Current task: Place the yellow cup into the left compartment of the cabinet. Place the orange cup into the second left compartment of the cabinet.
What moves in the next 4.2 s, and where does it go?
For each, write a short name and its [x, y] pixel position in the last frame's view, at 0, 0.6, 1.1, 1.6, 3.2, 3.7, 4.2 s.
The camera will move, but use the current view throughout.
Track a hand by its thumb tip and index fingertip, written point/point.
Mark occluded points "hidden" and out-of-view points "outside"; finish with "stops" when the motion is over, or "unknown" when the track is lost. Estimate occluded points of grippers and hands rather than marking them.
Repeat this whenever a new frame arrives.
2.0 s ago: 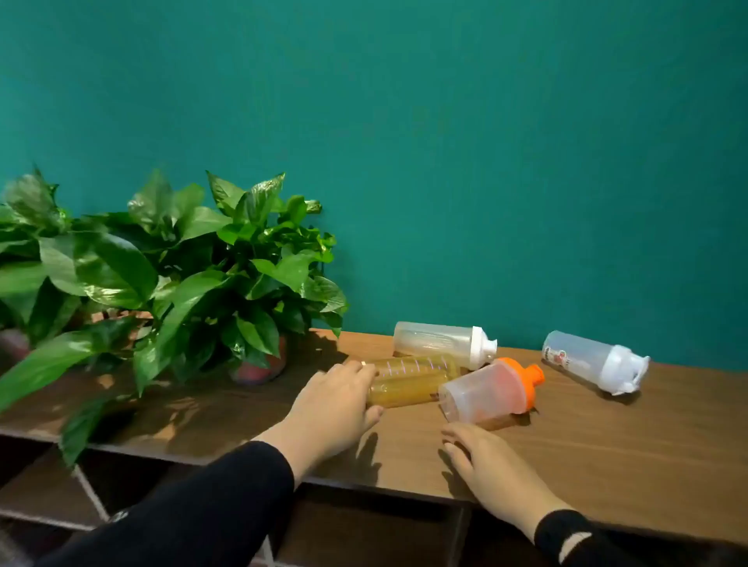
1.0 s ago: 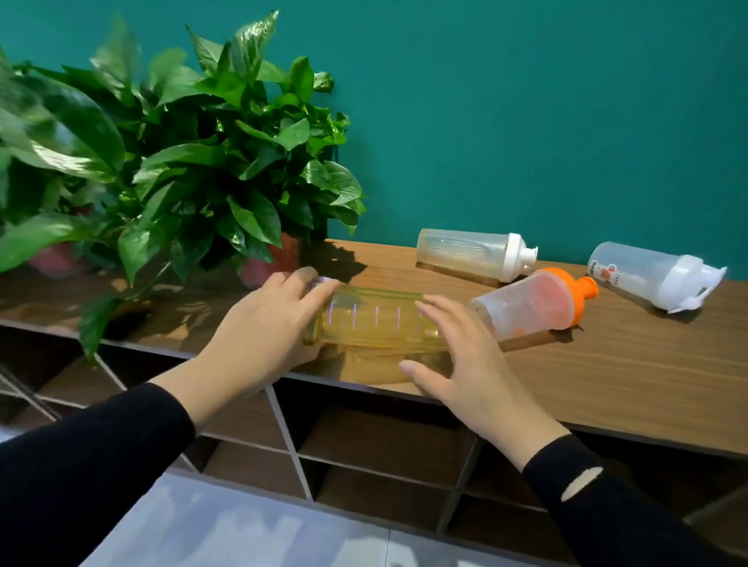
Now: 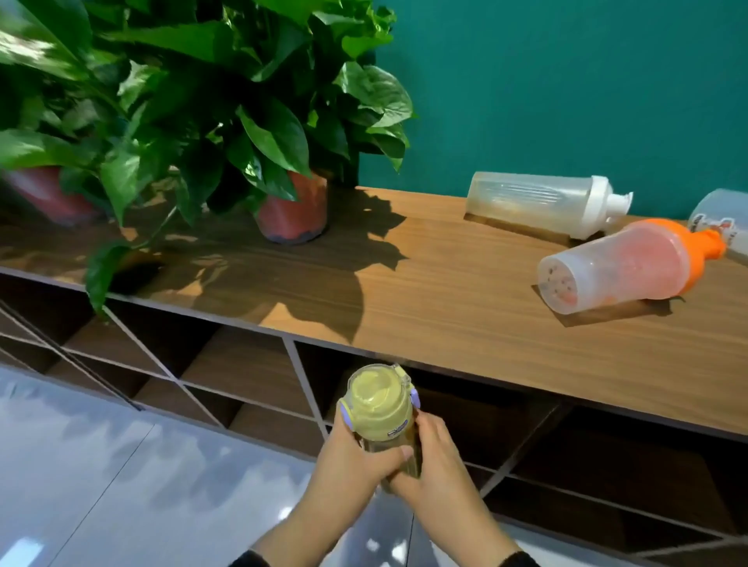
yellow translucent bottle with purple clips: [382, 419] [365, 389] stops
shaker cup with orange lid: [629, 267] [629, 267] [629, 267] [629, 267] hidden hidden [453, 418]
left hand: [403, 464]/[381, 405] [383, 406]/[357, 366] [375, 409]/[358, 386] [529, 328]/[524, 305] unknown
right hand: [387, 467]/[403, 411] [369, 413]/[392, 377] [377, 424]/[384, 410] [670, 303]/[633, 297] unknown

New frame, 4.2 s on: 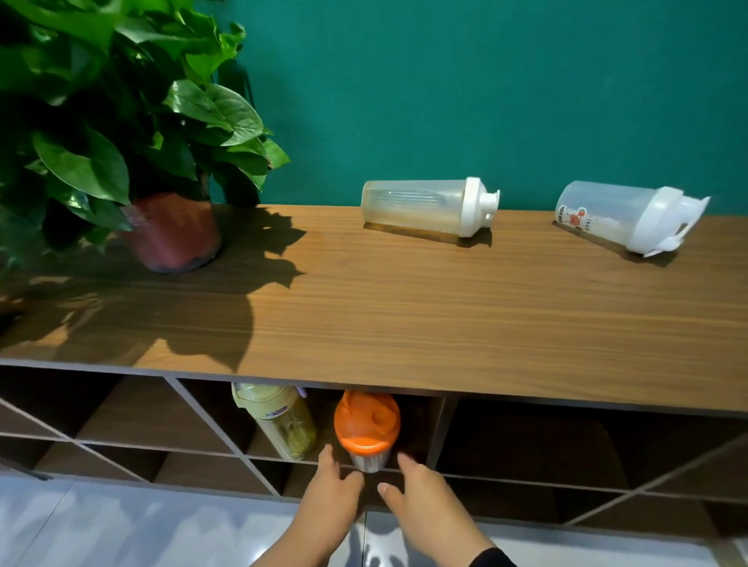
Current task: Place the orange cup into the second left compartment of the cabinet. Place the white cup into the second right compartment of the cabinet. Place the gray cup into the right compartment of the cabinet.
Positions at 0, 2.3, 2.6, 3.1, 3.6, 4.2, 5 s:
shaker cup with gray-white lid and cartoon print: [629, 217] [558, 537] [520, 457] [500, 431] stops
ribbed clear shaker cup with white lid: [429, 207] [429, 207] [429, 207] [429, 207] [429, 207] [429, 207] [445, 215]

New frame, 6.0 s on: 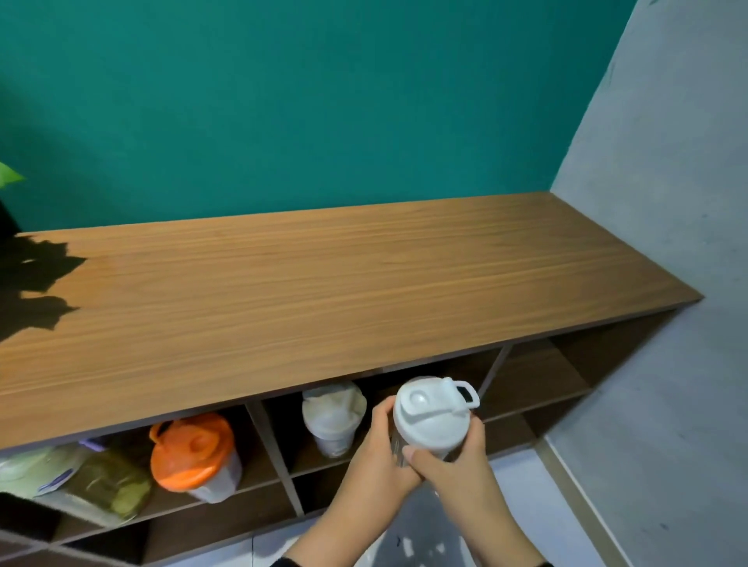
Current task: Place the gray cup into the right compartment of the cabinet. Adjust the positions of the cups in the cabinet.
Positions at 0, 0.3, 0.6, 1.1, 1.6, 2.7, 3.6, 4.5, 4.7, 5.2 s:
shaker cup with orange lid: [198, 458] [198, 458] [198, 458] [198, 458] [198, 458] [198, 458] [198, 458] [205, 447] stops
ribbed clear shaker cup with white lid: [430, 422] [421, 399] [419, 395] [421, 392] stops
left hand: [448, 467]/[413, 396] [426, 435]/[414, 394] [422, 423]/[392, 379] [420, 431]/[391, 386] [416, 438]/[405, 381] [341, 448]/[328, 427] [261, 502]/[269, 485] [180, 483]/[181, 443] [178, 484]/[183, 448] [64, 526]/[35, 502]
right hand: [406, 456]/[441, 406] [397, 423]/[425, 392] [403, 413]/[428, 393] [413, 411]/[436, 394] [423, 412]/[431, 397] [355, 435]/[360, 395] [278, 522]/[277, 520] [205, 485]/[223, 450] [216, 494]/[228, 474] [106, 535]/[133, 463]

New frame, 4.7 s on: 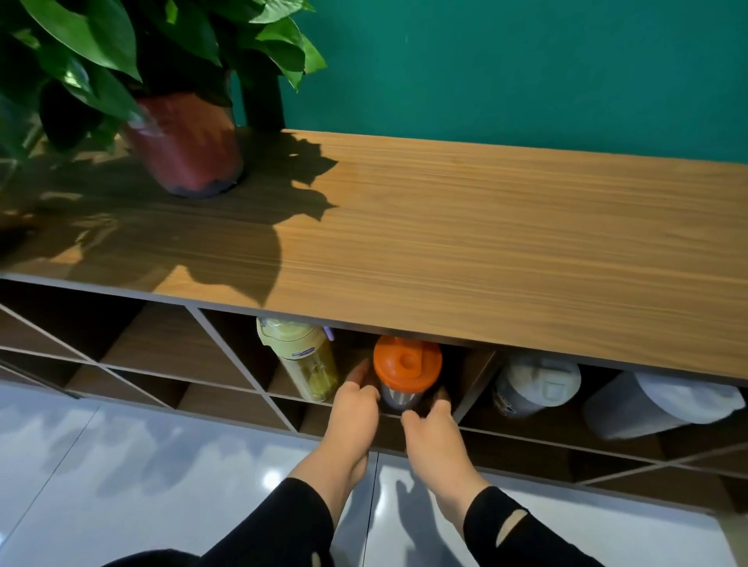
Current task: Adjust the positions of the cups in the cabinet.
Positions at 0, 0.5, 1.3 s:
left hand: [378, 394]/[380, 362] [293, 389]/[273, 360] [295, 395]/[280, 371]
right hand: [410, 417]/[418, 403] [323, 411]/[342, 359] [322, 388]/[339, 350]

